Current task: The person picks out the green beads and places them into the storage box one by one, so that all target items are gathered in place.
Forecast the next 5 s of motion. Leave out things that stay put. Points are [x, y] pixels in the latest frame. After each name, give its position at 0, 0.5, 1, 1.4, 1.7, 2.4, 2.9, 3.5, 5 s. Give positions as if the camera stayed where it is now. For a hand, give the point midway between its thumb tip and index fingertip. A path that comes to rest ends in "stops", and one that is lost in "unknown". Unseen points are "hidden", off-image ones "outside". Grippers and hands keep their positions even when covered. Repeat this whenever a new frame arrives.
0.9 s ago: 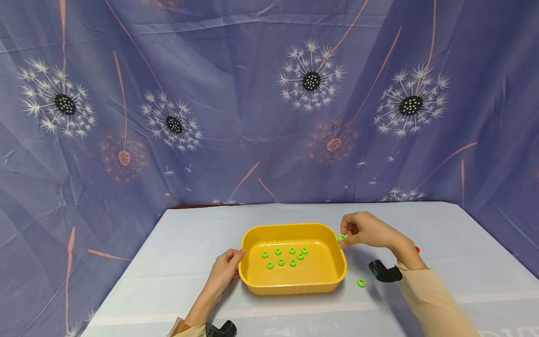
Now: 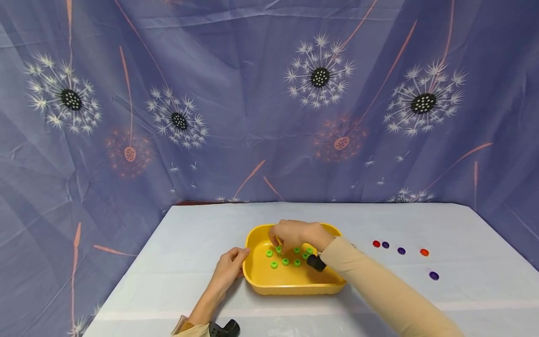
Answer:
green bead: [369, 285] [369, 285] [369, 285] [369, 285] [369, 285] [369, 285] [369, 285] [369, 286] [365, 267]
right hand: [279, 254] [278, 260] [278, 260] [280, 258] [287, 250] [342, 243] [368, 271] [371, 283] [369, 272]

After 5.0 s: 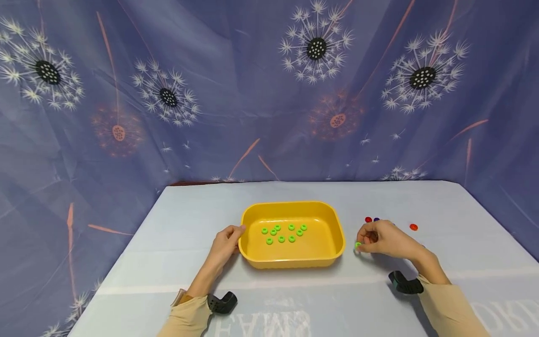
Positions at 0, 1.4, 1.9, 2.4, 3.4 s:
green bead: [358, 245] [286, 216] [281, 229] [282, 232] [284, 234]
right hand: [362, 250] [285, 220] [281, 232] [283, 235] [285, 236]

